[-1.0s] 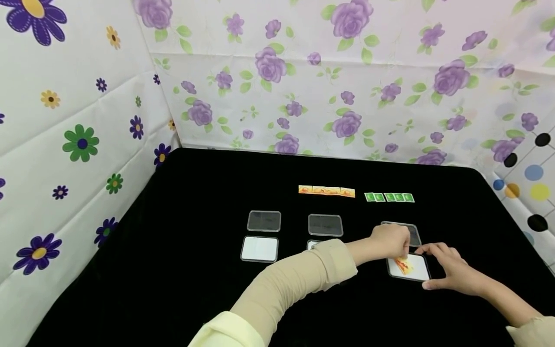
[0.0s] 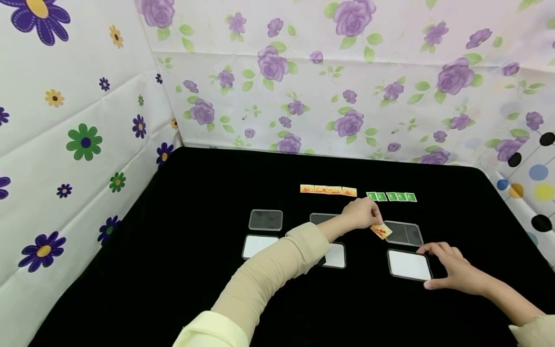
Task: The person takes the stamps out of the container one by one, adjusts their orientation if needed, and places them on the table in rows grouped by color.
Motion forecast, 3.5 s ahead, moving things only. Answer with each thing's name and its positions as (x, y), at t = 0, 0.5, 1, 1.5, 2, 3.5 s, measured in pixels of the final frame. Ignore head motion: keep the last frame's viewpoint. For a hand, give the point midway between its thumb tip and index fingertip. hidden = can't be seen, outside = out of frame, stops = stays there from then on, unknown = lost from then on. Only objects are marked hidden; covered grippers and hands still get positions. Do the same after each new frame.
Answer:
orange and yellow stamp: (382, 230) (358, 214) (331, 201) (310, 189) (294, 186) hidden
left hand: (375, 221) (350, 205) (324, 194) (303, 184) (287, 182) unknown

